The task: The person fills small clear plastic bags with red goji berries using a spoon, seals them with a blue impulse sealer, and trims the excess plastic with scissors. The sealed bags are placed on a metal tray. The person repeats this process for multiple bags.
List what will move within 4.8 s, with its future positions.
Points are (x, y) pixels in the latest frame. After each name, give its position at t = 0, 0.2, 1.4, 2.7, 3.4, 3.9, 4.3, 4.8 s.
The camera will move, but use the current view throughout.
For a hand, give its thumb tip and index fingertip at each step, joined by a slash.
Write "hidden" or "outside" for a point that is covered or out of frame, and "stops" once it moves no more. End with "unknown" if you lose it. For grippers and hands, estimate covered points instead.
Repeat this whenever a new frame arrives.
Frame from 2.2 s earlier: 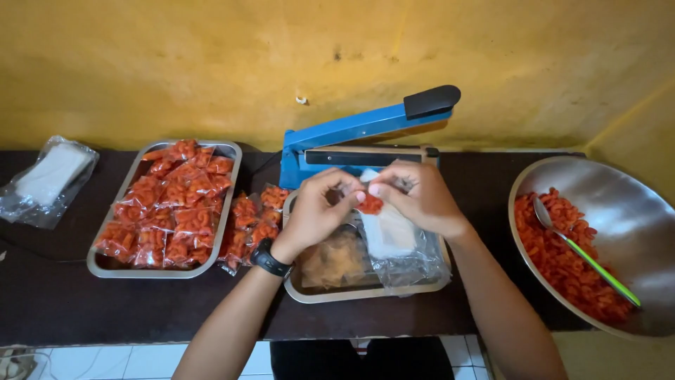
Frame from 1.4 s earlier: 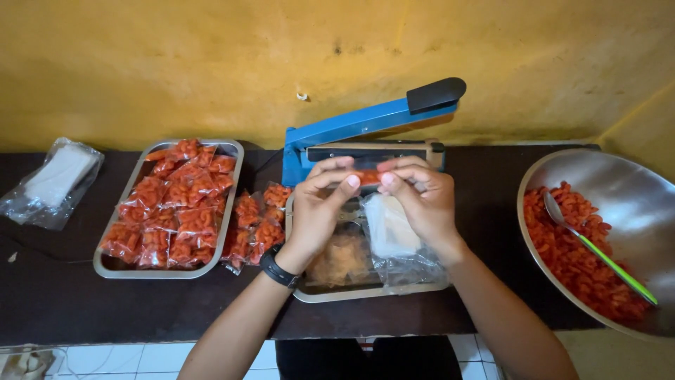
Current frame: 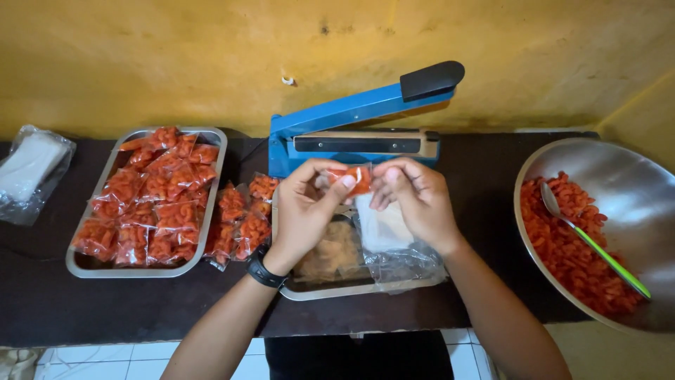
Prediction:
small clear bag of red berries: (350, 178) (349, 179) (377, 176) (363, 169) (373, 154) stops
left hand: (351, 178)/(345, 164) (349, 179)/(343, 167) (364, 190)/(360, 193) (343, 161)/(359, 154) (366, 154)/(365, 173) (362, 161)/(362, 137) (356, 163)/(365, 150) (353, 163)/(364, 150)
right hand: (392, 169)/(375, 172) (368, 192)/(367, 194) (397, 169)/(385, 163) (379, 176)/(385, 166) (380, 168)/(386, 142) (379, 166)/(384, 143) (380, 165)/(388, 137) (431, 88)/(428, 82)

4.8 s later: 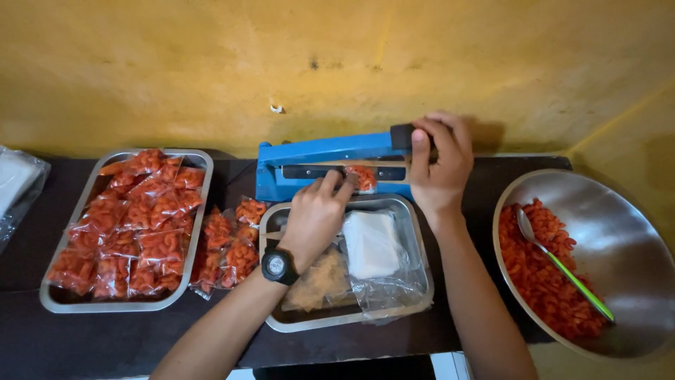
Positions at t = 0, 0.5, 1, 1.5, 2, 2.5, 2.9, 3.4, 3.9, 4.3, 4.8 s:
blue impulse sealer with black-handled lever: (342, 150) (343, 156) (347, 158) (347, 158) (348, 157) (348, 157) (348, 158) (343, 162) stops
left hand: (342, 192)/(353, 179) (349, 193)/(355, 179) (359, 137)/(359, 139) (361, 140)/(364, 140) (362, 141)/(363, 141) (361, 140)/(363, 143) (360, 140)/(364, 143) (427, 129)/(431, 129) (430, 157)/(431, 148) (435, 162)/(422, 162) (435, 164)/(421, 164)
right hand: (418, 131)/(415, 122) (417, 142)/(413, 140) (418, 142)/(418, 137) (422, 142)/(420, 133) (426, 137)/(420, 131) (427, 138)/(420, 131) (429, 140)/(419, 133) (423, 141)/(420, 128) (428, 144)/(432, 127) (427, 141)/(428, 128) (426, 143)/(425, 135)

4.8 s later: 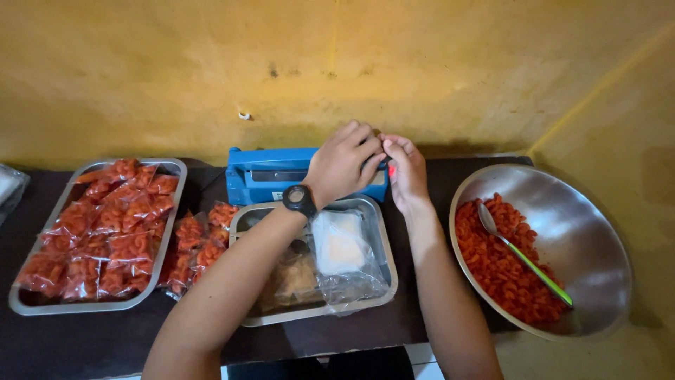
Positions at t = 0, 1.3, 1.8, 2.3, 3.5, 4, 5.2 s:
small clear bag of red berries: (328, 177) (328, 177) (328, 177) (331, 178) (327, 177) (327, 175) (323, 190)
blue impulse sealer with black-handled lever: (307, 161) (311, 160) (310, 161) (311, 161) (305, 141) stops
left hand: (384, 156)/(373, 156) (343, 133)/(343, 133) (340, 139)/(341, 145) (338, 177)/(325, 170) (307, 188)/(305, 180) (306, 183)/(307, 178) (304, 197)/(289, 156)
right hand: (386, 141)/(386, 135) (387, 144)/(391, 130) (389, 145)/(392, 126) (389, 143)/(392, 125) (335, 183)/(342, 176) (337, 180)/(345, 173) (334, 184)/(336, 182)

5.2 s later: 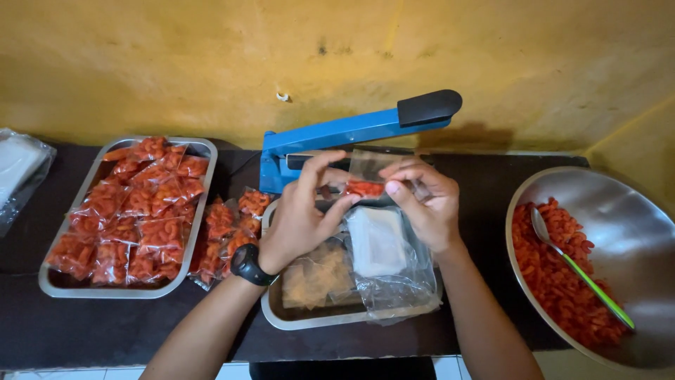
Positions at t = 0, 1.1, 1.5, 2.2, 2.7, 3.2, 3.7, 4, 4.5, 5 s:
small clear bag of red berries: (366, 185) (369, 199) (367, 198) (359, 193) (325, 179) (289, 157) (242, 143) (273, 153) (287, 164) (298, 174)
scissors with black and teal handles: (334, 231) (334, 231) (334, 231) (334, 231) (334, 231) (316, 231) (347, 187) (365, 167) (380, 173) (380, 180)
left hand: (356, 197)/(344, 150) (362, 193)/(368, 182) (358, 192)/(358, 180) (359, 193)/(360, 186) (346, 182)/(333, 174) (319, 169)/(298, 152) (273, 150)/(254, 135) (300, 165)/(294, 144) (315, 174)/(308, 153) (319, 177)/(319, 169)
right hand: (388, 183)/(389, 180) (379, 189)/(378, 188) (379, 187)/(383, 187) (381, 185)/(377, 195) (373, 190)/(367, 187) (320, 250)/(317, 233) (337, 188)/(335, 167) (353, 165)/(347, 171) (372, 179)/(358, 160) (363, 184)/(350, 168)

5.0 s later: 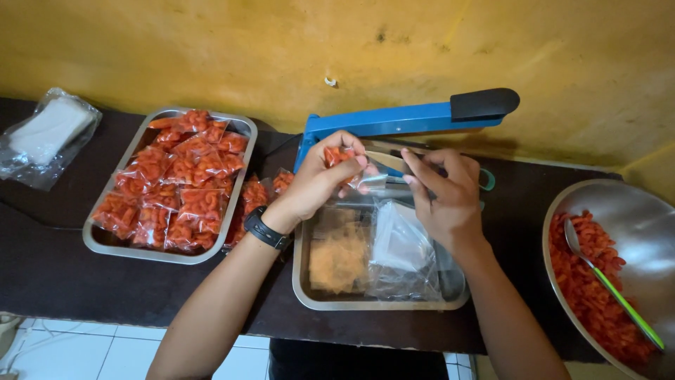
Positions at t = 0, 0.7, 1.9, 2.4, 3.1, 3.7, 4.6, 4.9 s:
small clear bag of red berries: (341, 158) (335, 161) (342, 164) (348, 159) (354, 168) (339, 144) (340, 136) (337, 138)
scissors with black and teal handles: (422, 172) (418, 182) (417, 181) (417, 183) (395, 183) (387, 162) (396, 182) (395, 181)
left hand: (367, 162)/(367, 154) (362, 156)/(361, 163) (370, 166)/(367, 162) (335, 138)/(344, 152) (370, 153)/(363, 160) (337, 133)/(337, 129) (351, 148)/(337, 120) (354, 148)/(340, 123)
right hand: (411, 173)/(400, 155) (407, 180)/(396, 166) (406, 187)/(390, 182) (405, 185)/(402, 163) (388, 185)/(397, 158) (400, 194)/(409, 174) (406, 211)/(396, 191) (407, 212)/(396, 193)

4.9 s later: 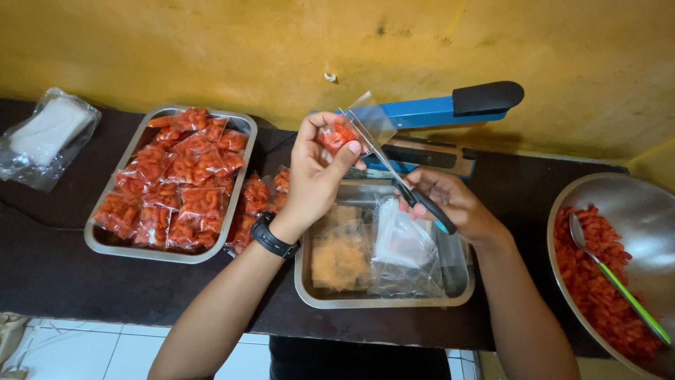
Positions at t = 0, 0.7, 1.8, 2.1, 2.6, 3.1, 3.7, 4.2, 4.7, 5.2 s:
small clear bag of red berries: (339, 135) (336, 135) (333, 136) (334, 135) (337, 138) (358, 147) (361, 143) (327, 116) (337, 118) (348, 125)
scissors with black and teal handles: (398, 178) (395, 176) (391, 175) (391, 176) (395, 173) (408, 150) (404, 155) (394, 161) (402, 157) (410, 155)
left hand: (356, 145)/(341, 120) (354, 144)/(339, 121) (354, 142)/(339, 124) (355, 142)/(340, 123) (358, 145)/(342, 125) (364, 149)/(361, 126) (365, 148)/(351, 135) (332, 127)/(313, 107) (337, 128)/(325, 110) (351, 139)/(339, 119)
right hand: (410, 209)/(399, 190) (406, 208)/(402, 191) (400, 209)/(401, 192) (402, 207)/(402, 191) (407, 204)/(405, 189) (405, 185)/(414, 166) (408, 186)/(416, 164) (413, 183)/(418, 162) (421, 176)/(427, 154) (420, 180)/(429, 157)

